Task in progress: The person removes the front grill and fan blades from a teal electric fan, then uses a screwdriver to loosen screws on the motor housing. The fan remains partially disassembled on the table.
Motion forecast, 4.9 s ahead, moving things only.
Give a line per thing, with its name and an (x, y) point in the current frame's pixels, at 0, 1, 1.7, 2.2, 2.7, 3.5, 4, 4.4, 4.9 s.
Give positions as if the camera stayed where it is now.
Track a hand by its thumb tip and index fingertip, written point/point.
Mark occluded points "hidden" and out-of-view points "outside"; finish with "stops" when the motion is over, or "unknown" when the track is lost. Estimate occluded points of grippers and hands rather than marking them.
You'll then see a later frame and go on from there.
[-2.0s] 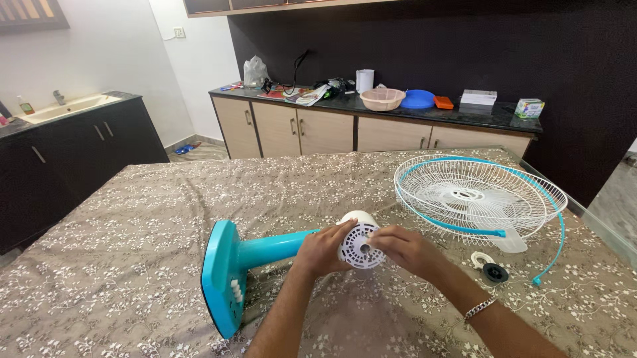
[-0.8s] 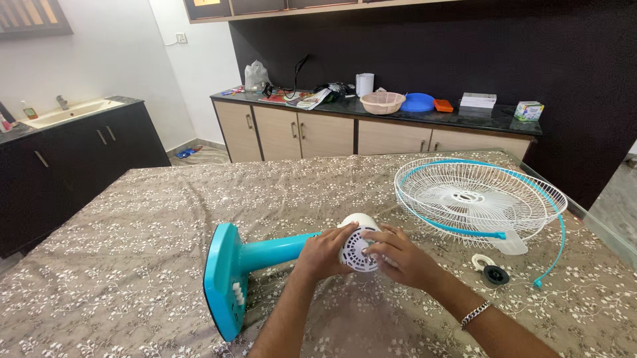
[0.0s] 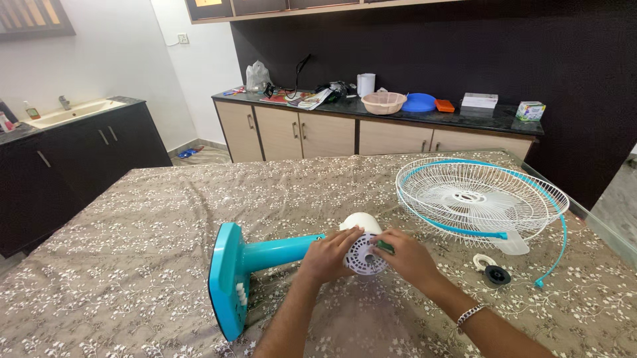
green-handled screwdriver: (383, 246) (371, 245) (374, 244) (374, 246) (392, 234) (390, 249) stops
right hand: (371, 251)/(374, 245) (378, 253)/(374, 236) (367, 250)/(376, 242) (369, 251)/(373, 243) (393, 229)/(393, 234) (387, 256)/(387, 243) stops

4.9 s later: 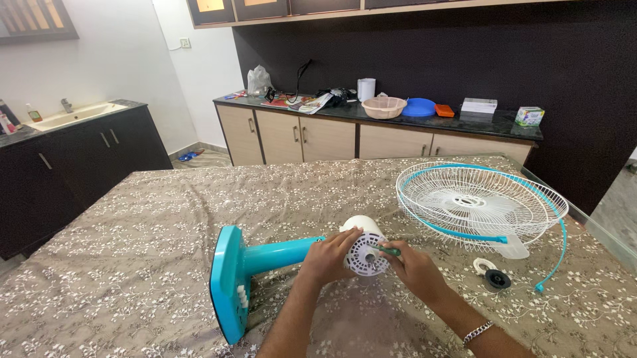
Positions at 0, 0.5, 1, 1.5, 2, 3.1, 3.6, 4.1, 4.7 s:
green-handled screwdriver: (386, 250) (386, 250) (379, 256) (383, 258) (383, 259) (375, 263) (374, 265) (401, 237) (432, 264)
right hand: (384, 258)/(386, 245) (384, 257)/(387, 245) (380, 266)/(376, 258) (377, 272)/(374, 260) (375, 272)/(371, 264) (379, 260)/(372, 244) (379, 263)/(373, 246) (400, 244)/(399, 241) (428, 273)/(430, 272)

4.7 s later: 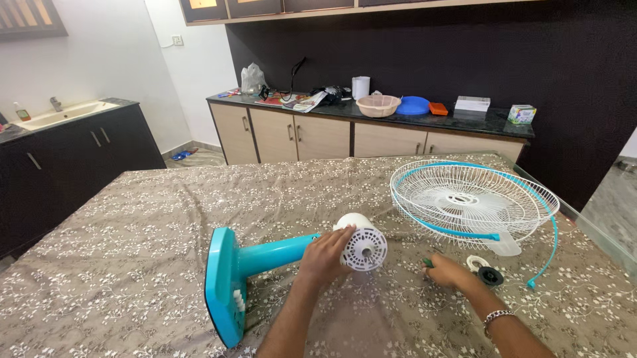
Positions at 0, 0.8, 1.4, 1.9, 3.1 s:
green-handled screwdriver: (427, 262) (393, 259) (393, 260) (395, 264) (388, 236)
left hand: (354, 271)/(354, 226) (358, 273)/(342, 225) (353, 274)/(345, 230) (348, 279)/(350, 241) (364, 269)/(358, 249)
right hand: (423, 270)/(425, 270) (379, 262)/(384, 247) (379, 257)/(381, 259) (387, 264)/(384, 264) (402, 212)/(393, 212)

